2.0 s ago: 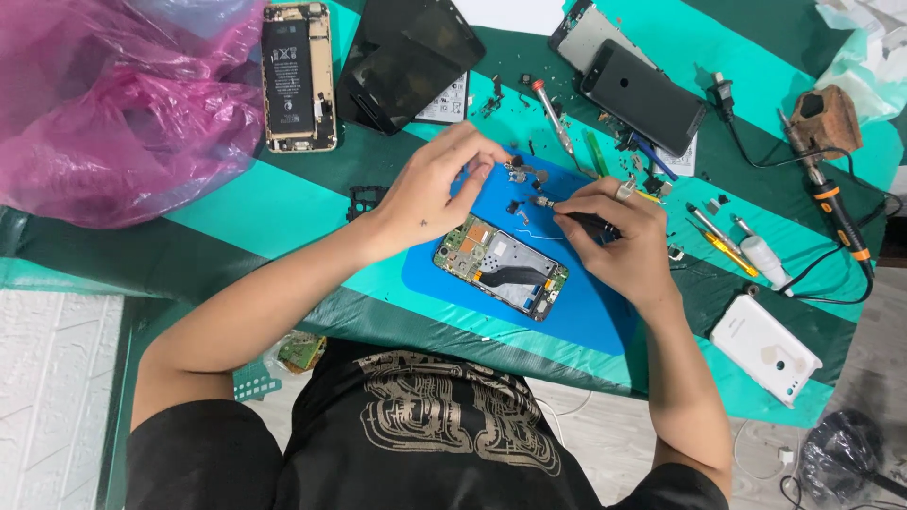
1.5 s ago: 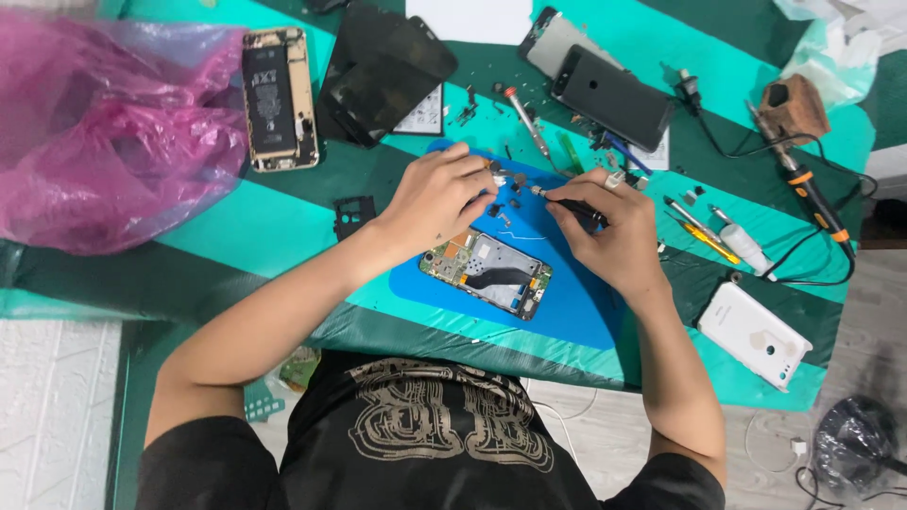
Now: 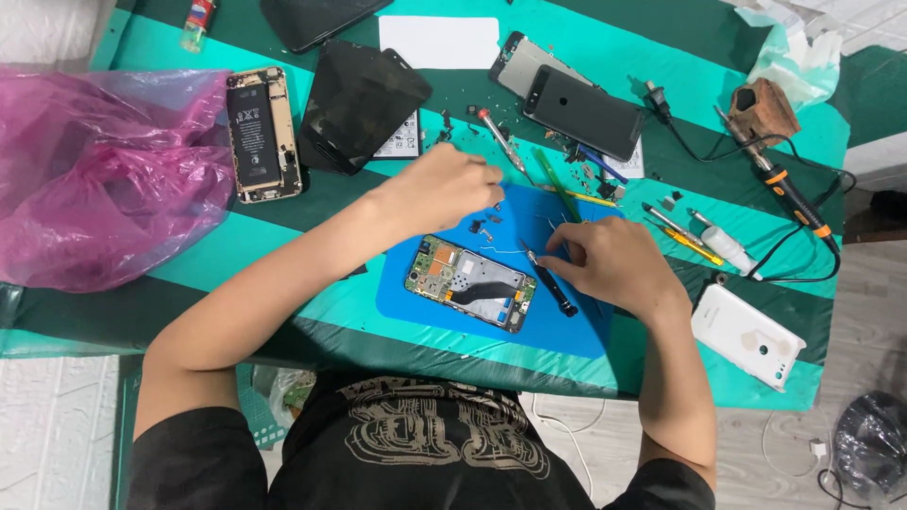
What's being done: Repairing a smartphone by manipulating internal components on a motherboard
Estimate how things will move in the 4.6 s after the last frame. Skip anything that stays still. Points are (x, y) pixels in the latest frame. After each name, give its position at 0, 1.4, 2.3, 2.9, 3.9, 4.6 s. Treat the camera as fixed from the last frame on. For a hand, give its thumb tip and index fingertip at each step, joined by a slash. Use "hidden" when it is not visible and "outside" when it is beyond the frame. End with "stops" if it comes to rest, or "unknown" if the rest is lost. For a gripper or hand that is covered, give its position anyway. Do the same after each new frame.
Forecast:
opened smartphone with exposed green motherboard: (471, 285) (471, 285) (465, 279) (512, 220) (508, 225) (501, 222)
tiny black phone component: hidden hidden (426, 150) (456, 183) (457, 188) (456, 191)
left hand: (463, 195)/(481, 199) (493, 223)/(490, 218) (425, 154)/(432, 141) (446, 188)/(456, 181) (447, 190)/(454, 191) (444, 191)/(453, 187)
right hand: (549, 262)/(552, 254) (550, 250)/(547, 231) (484, 320)/(472, 253) (529, 262)/(530, 186) (524, 252)/(526, 192) (525, 248)/(521, 203)

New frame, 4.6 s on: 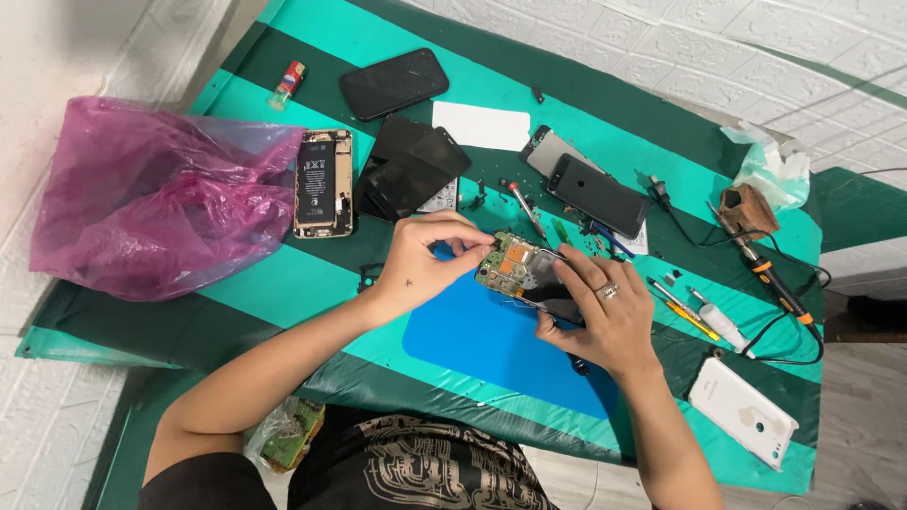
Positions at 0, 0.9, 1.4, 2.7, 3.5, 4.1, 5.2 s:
tiny black phone component: (496, 245) (494, 243) (493, 249) (494, 267) (497, 261) (496, 242) (492, 244)
left hand: (485, 245)/(495, 242) (490, 250)/(492, 237) (496, 250)/(495, 250) (494, 260)/(493, 270) (491, 255)/(495, 260) (485, 243)/(498, 242) (486, 244)/(491, 244)

